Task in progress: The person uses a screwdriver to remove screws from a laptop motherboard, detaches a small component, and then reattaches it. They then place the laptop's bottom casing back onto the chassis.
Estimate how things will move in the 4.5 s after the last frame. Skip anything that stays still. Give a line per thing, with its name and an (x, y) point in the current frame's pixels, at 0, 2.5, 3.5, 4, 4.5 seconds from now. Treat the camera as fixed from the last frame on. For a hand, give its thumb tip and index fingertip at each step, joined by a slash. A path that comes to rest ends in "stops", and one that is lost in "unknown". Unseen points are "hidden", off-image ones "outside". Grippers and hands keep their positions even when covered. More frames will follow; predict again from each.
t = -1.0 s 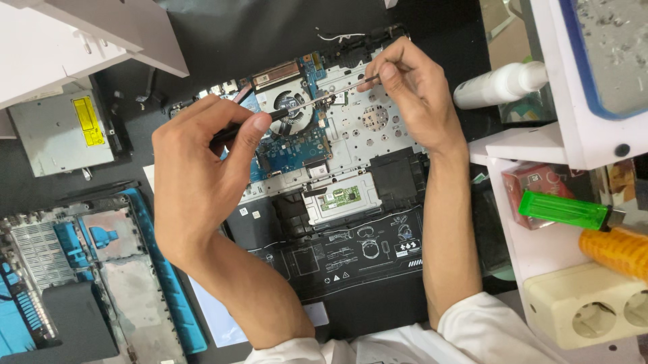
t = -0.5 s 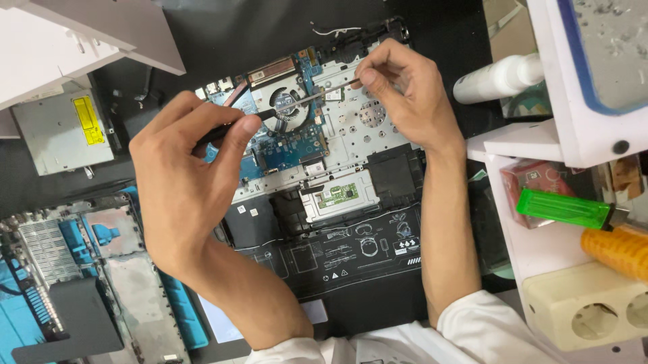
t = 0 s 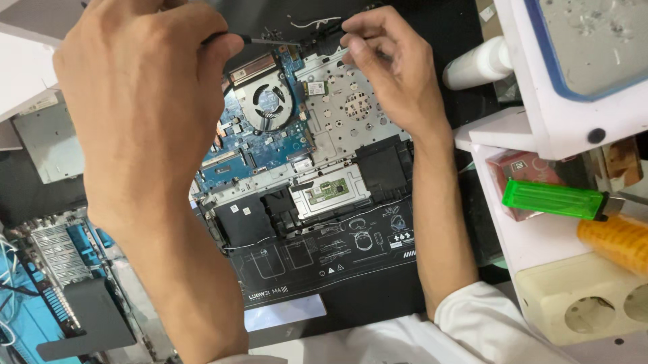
black-handled screwdriver: (246, 39) hidden (269, 72) (224, 76) (221, 88)
left hand: (221, 59)/(209, 46) (226, 3)/(243, 3) (250, 71)/(245, 72) (195, 82)/(188, 86) (197, 96)/(200, 103)
right hand: (350, 45)/(347, 29) (353, 55)/(347, 41) (334, 73)/(323, 51) (328, 97)/(324, 71) (339, 82)/(345, 72)

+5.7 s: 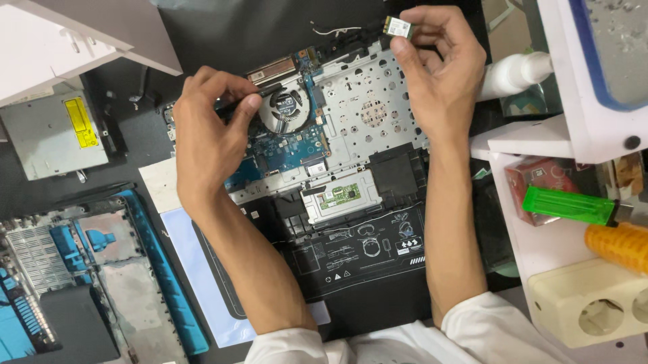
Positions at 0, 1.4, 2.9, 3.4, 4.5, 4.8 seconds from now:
black-handled screwdriver: (266, 92) (274, 120) (248, 110) (249, 110) (255, 110) (238, 109)
small wireless card with white label: (398, 27) (383, 9) (362, 70) hidden (346, 83) (336, 79)
left hand: (258, 99)/(251, 89) (252, 129)/(246, 120) (224, 118)/(221, 109) (227, 118)/(224, 115) (234, 112)/(236, 109) (223, 110)/(224, 111)
right hand: (391, 38)/(407, 14) (385, 20)/(391, 3) (344, 80)/(342, 72) (346, 74)/(343, 63) (323, 96)/(319, 76) (326, 94)/(314, 53)

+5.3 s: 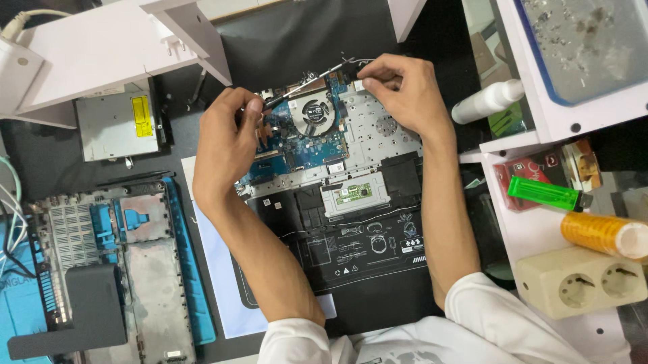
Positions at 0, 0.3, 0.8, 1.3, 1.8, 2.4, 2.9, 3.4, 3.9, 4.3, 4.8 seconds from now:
black-handled screwdriver: (276, 100) (279, 100) (278, 101) (280, 97) (283, 95) (284, 83) (291, 86) (287, 89) (288, 88) (290, 88) (292, 92)
small wireless card with white label: (359, 85) (356, 84) (356, 75) (352, 76) (350, 73) (350, 74) (352, 82) (350, 86) stops
left hand: (258, 101)/(260, 110) (257, 100)/(258, 109) (258, 99)/(257, 107) (258, 98)/(257, 106) (265, 93)/(267, 108) (267, 77)/(275, 83) (272, 82)/(276, 98) (269, 88)/(276, 97) (269, 87)/(279, 101) (273, 88)/(280, 98) (276, 90)/(284, 98)
right hand: (365, 81)/(362, 73) (359, 88)/(357, 74) (360, 81)/(356, 66) (355, 81)/(354, 68) (356, 79)/(350, 65) (360, 81)/(355, 58) (363, 93)/(357, 70) (360, 96)/(355, 73) (358, 95)/(351, 71) (357, 95)/(354, 71) (355, 102)/(358, 59)

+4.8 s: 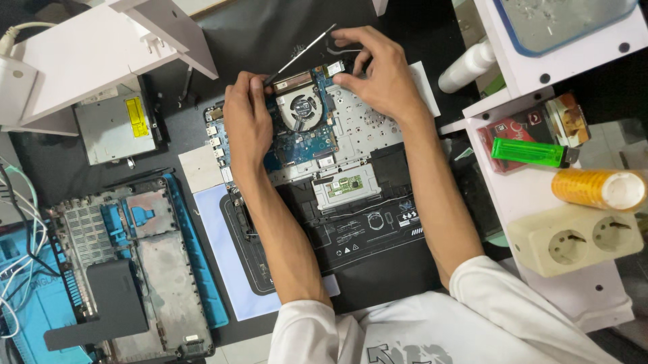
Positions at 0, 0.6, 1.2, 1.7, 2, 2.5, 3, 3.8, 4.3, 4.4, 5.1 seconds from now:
black-handled screwdriver: (273, 78) (293, 79) (294, 81) (271, 79) (272, 83) (275, 82) (270, 72) (294, 49) (310, 35) stops
left hand: (256, 77)/(267, 85) (273, 76)/(271, 80) (275, 70)/(268, 86) (247, 76)/(244, 90) (250, 82)/(247, 91) (257, 85)/(255, 82) (253, 84)/(253, 75) unknown
right hand: (338, 82)/(335, 37) (344, 75)/(345, 61) (342, 73)/(347, 63) (350, 60)/(354, 55) (348, 64)/(354, 57) (345, 70)/(352, 63) (344, 68)/(344, 58) (346, 66)/(347, 56) stops

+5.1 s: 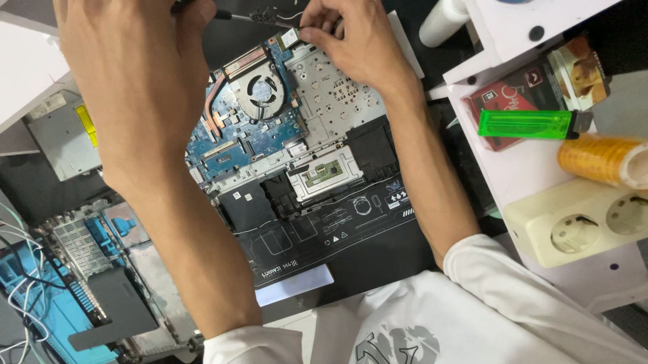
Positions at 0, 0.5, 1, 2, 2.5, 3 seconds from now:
black-handled screwdriver: (227, 15) (227, 16) (226, 15) (204, 10) (207, 9) (203, 21)
left hand: (195, 32)/(188, 6) (195, 29)/(189, 7) (188, 28)/(182, 10) (160, 30)/(160, 17) (169, 15)/outside (169, 19)/(156, 8)
right hand: (300, 32)/(305, 25) (302, 35)/(307, 27) (300, 35)/(304, 25) (305, 14)/(309, 14) (300, 23)/(307, 20) (305, 43)/(299, 10)

